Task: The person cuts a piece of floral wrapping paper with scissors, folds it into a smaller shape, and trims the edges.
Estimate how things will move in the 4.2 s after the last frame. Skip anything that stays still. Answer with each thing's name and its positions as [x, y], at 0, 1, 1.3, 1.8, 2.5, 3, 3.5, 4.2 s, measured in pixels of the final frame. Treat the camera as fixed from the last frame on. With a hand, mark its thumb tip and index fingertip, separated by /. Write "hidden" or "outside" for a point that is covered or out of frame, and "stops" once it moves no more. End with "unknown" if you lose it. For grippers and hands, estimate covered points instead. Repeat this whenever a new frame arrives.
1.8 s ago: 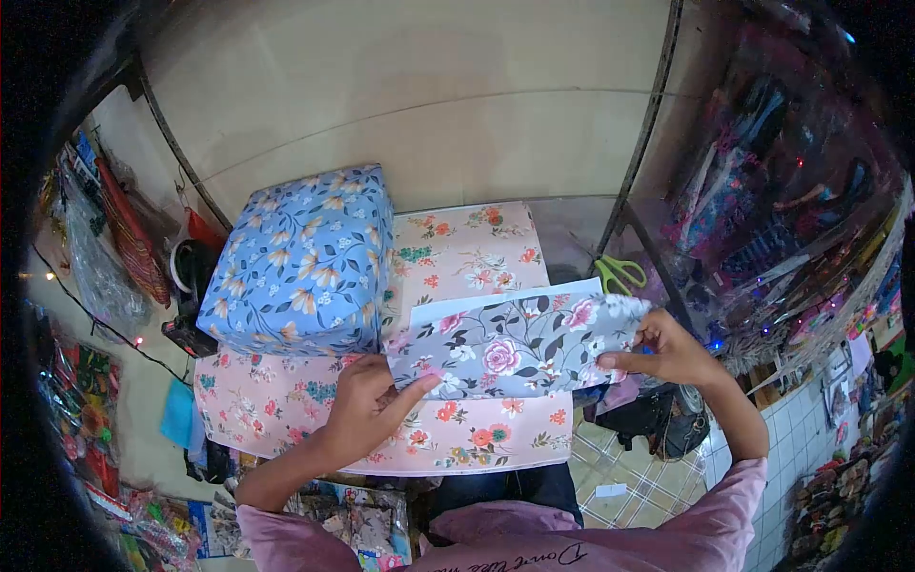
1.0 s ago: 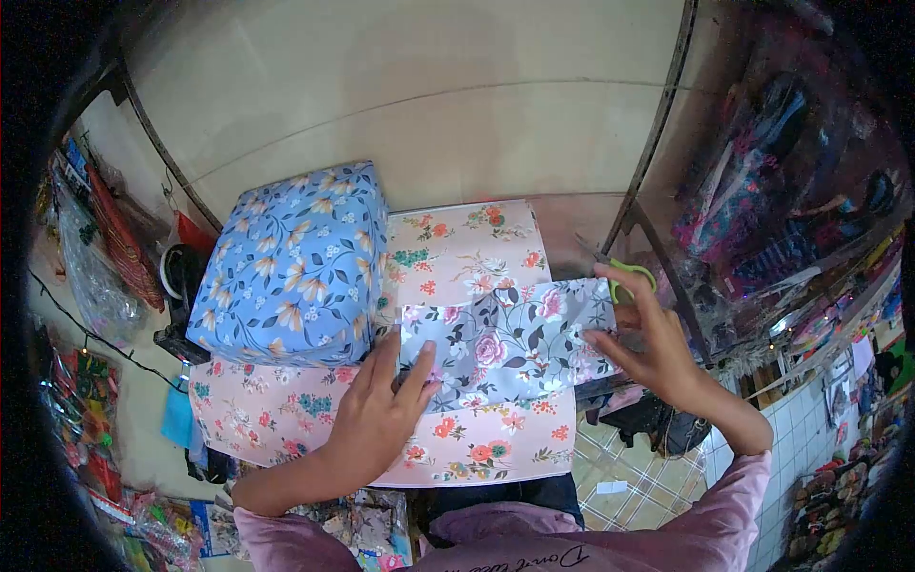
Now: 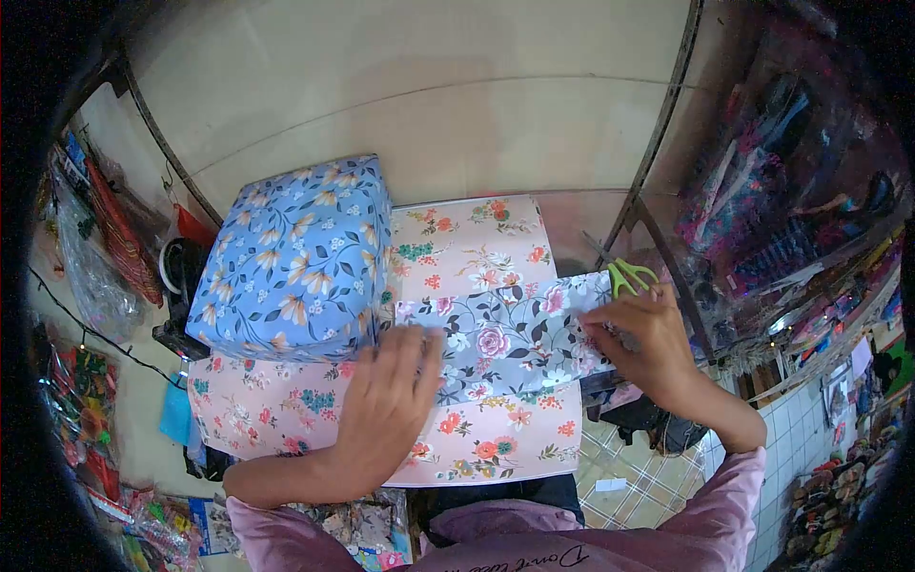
grey floral wrapping paper: [503, 340] [515, 338] [535, 344] [525, 348] [500, 352] [497, 349] [508, 344] [496, 353]
left hand: [431, 391]/[434, 342] [489, 375]/[497, 323] [504, 346]/[488, 276] [481, 406]/[516, 377] [448, 434]/[481, 397] [463, 417]/[496, 385] [489, 400]/[503, 362] [491, 397]/[503, 338]
right hand: [597, 336]/[591, 317] [599, 343]/[594, 324] [628, 338]/[664, 286] [618, 396]/[593, 365] [596, 405]/[563, 378] [565, 407]/[573, 389] [545, 402]/[554, 364] [516, 380]/[515, 316]

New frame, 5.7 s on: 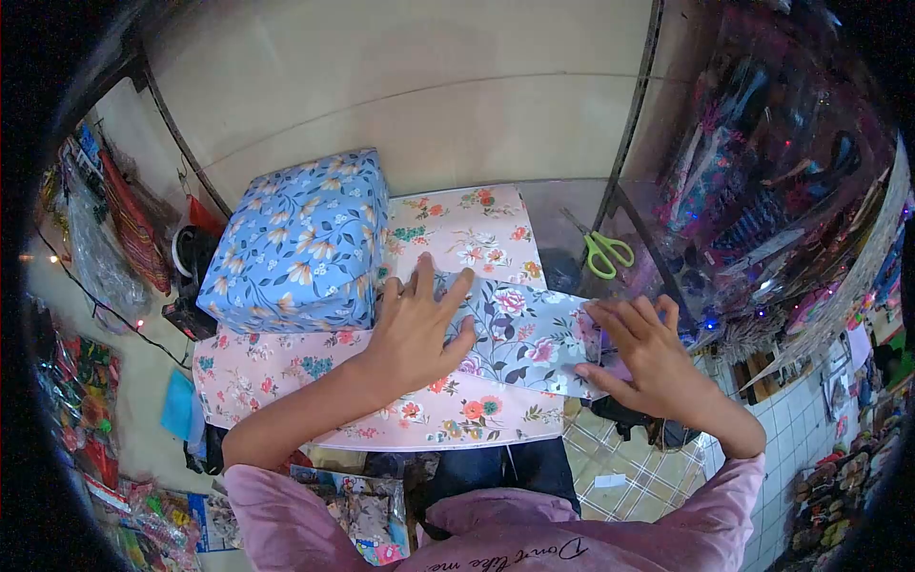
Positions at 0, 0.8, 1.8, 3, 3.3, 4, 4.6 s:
grey floral wrapping paper: [503, 329] [493, 342] [465, 307] [462, 304] [484, 312] [476, 308] [472, 305]
left hand: [464, 323]/[461, 274] [471, 352]/[475, 324] [426, 379]/[430, 351] [429, 355]/[439, 331] [433, 360]/[440, 329] [441, 331]/[446, 330] [437, 331]/[439, 337]
right hand: [586, 373]/[600, 310] [580, 404]/[582, 388] [527, 337]/[520, 326] [496, 296]/[484, 248] [513, 303]/[499, 272] [522, 286]/[517, 276] [517, 284]/[529, 304]

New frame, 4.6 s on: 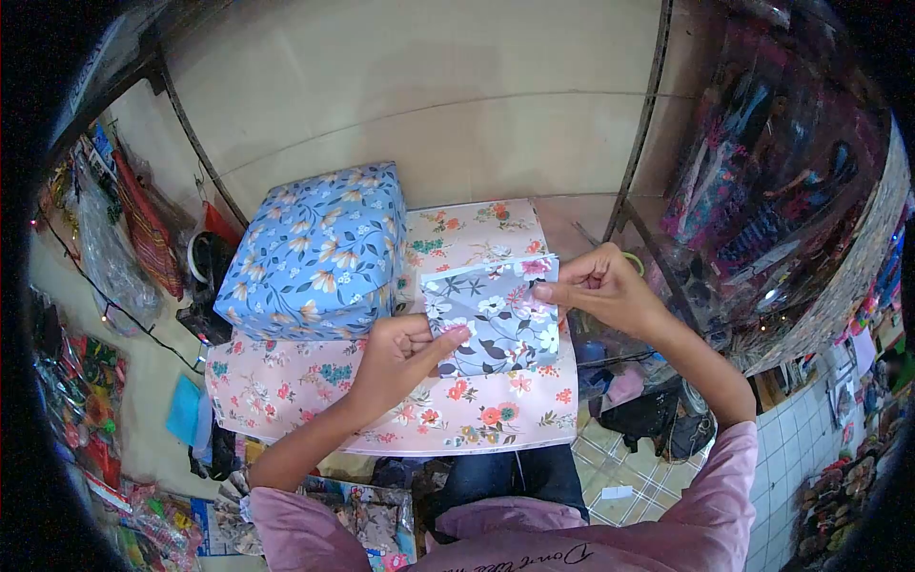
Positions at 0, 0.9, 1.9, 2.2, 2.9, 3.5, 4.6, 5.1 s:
grey floral wrapping paper: [492, 315] [487, 301] [484, 310] [489, 307] [503, 303] [498, 310] [494, 312] [455, 300]
left hand: [458, 339]/[459, 345] [460, 325]/[458, 335] [474, 373]/[492, 353] [474, 373]/[495, 352] [450, 345]/[475, 323] [494, 382]/[498, 357] [454, 379]/[460, 363] [474, 426]/[459, 368]
right hand: [536, 294]/[546, 313] [541, 330]/[552, 338] [548, 369]/[516, 332] [542, 365]/[522, 335] [558, 360]/[536, 338] [551, 363]/[534, 346] [543, 377]/[521, 355] [470, 346]/[475, 327]

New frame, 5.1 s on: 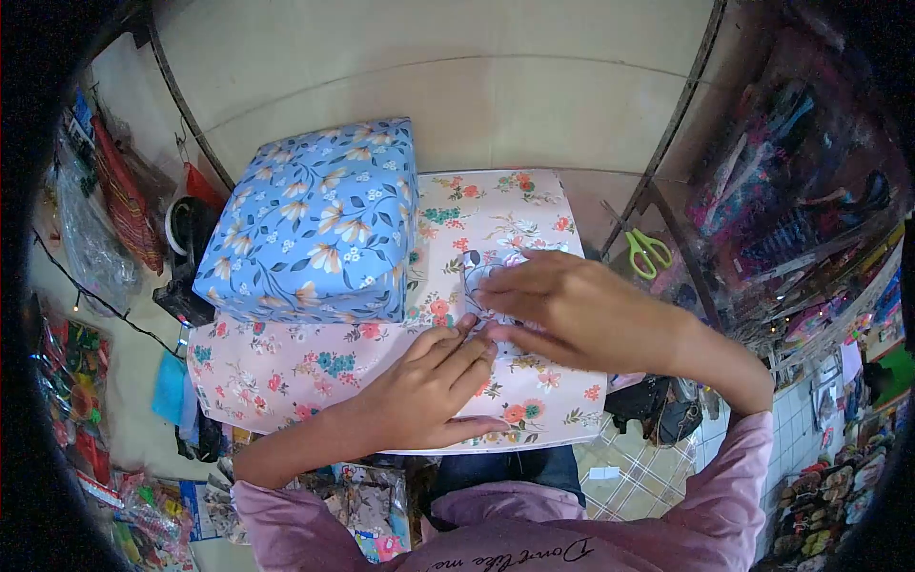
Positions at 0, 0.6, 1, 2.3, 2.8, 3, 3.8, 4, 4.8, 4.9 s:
grey floral wrapping paper: [483, 283] [501, 264] [496, 262] [522, 283] [520, 287] [525, 287] [532, 305] [532, 308] [543, 310] [523, 332]
left hand: [498, 426]/[482, 360] [497, 431]/[484, 369] [494, 433]/[486, 364] [452, 358]/[460, 272] [446, 368]/[469, 293] [449, 369]/[469, 293] [489, 405]/[511, 328] [487, 410]/[511, 328] [490, 355]/[487, 328] [475, 343]/[478, 317]
right hand: [506, 342]/[507, 316] [487, 339]/[466, 298] [486, 309]/[465, 275] [514, 365]/[486, 333] [521, 382]/[508, 363] [523, 385]/[507, 366] [598, 382]/[580, 359] [607, 378]/[593, 356] [632, 313]/[639, 284] [651, 277]/[657, 251]

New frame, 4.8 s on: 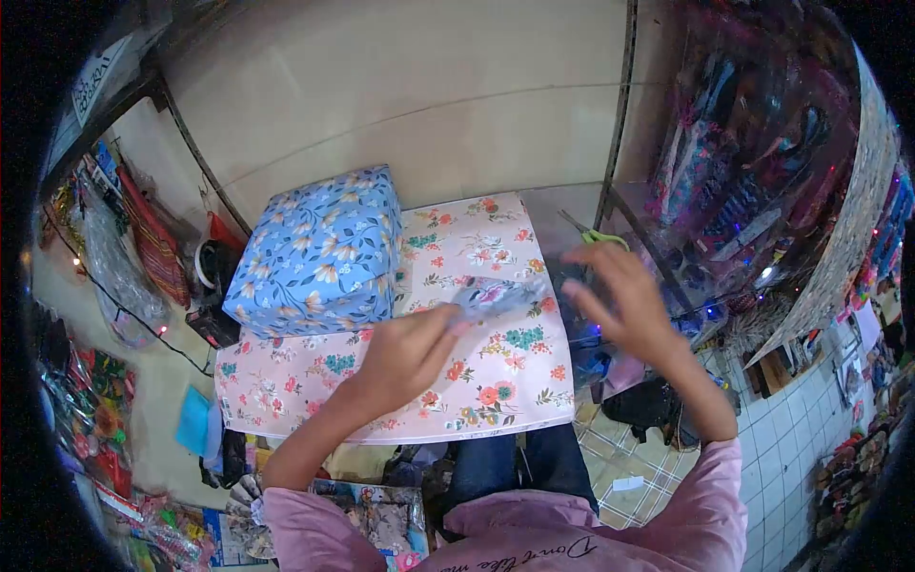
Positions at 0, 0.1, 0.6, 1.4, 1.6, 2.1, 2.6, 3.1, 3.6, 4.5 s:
grey floral wrapping paper: [497, 300] [475, 314] [466, 336] [448, 380] [438, 392] [384, 443] [373, 456] [381, 450] [361, 477] [359, 501]
green-handled scissors: [593, 236] [589, 242] [590, 273] [523, 330] [523, 330] [514, 412] [493, 423] [498, 419] [466, 445] [440, 469]
left hand: [456, 339]/[454, 319] [435, 323]/[440, 307] [431, 312]/[443, 305] [435, 381]/[408, 308] [414, 393]/[427, 379] [360, 438]/[366, 416] [353, 453]/[359, 433] [363, 448]/[368, 425] [342, 475]/[345, 453] [347, 497]/[349, 478]
right hand: [575, 293]/[577, 268] [599, 265]/[602, 241] [617, 288]/[609, 256] [506, 357]/[512, 326] [504, 371]/[508, 342] [512, 470]/[491, 408] [491, 485]/[476, 430] [497, 473]/[490, 439] [462, 490]/[454, 460] [434, 510]/[432, 486]

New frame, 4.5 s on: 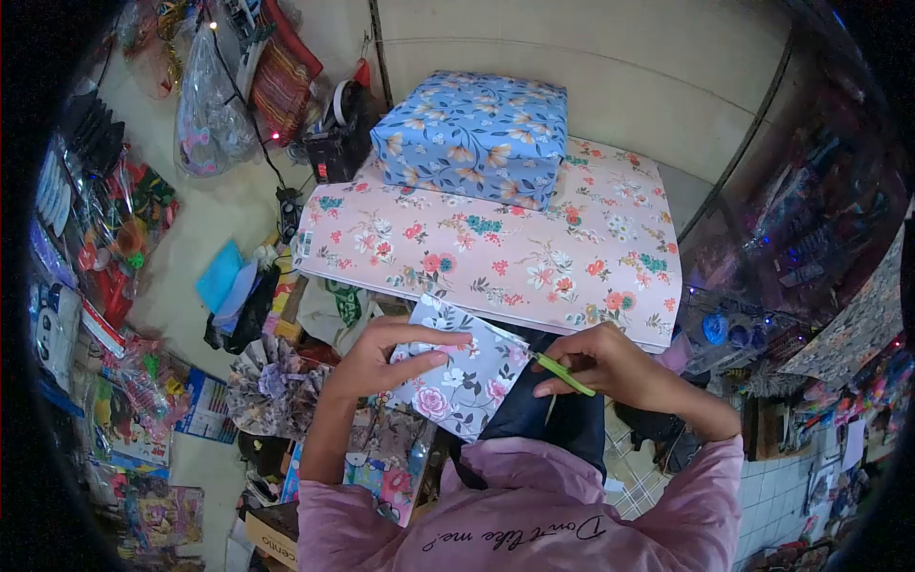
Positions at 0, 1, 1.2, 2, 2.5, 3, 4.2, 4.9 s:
grey floral wrapping paper: [460, 369] [468, 374] [470, 374] [473, 385] [468, 388] [461, 394] [476, 349] [599, 206]
green-handled scissors: [543, 362] [532, 359] [534, 359] [523, 364] [508, 363] [491, 365] [591, 328] [676, 224]
left hand: [444, 363]/[463, 338] [452, 370]/[474, 348] [456, 372]/[477, 351] [465, 381]/[486, 360] [461, 385]/[481, 366] [454, 390]/[474, 371] [462, 350]/[477, 322] [588, 198]/[563, 125]
right hand: [543, 395]/[543, 372] [525, 395]/[534, 373] [527, 396]/[539, 374] [520, 403]/[535, 378] [498, 403]/[524, 380] [480, 403]/[508, 385] [593, 372]/[583, 291] [690, 246]/[683, 217]

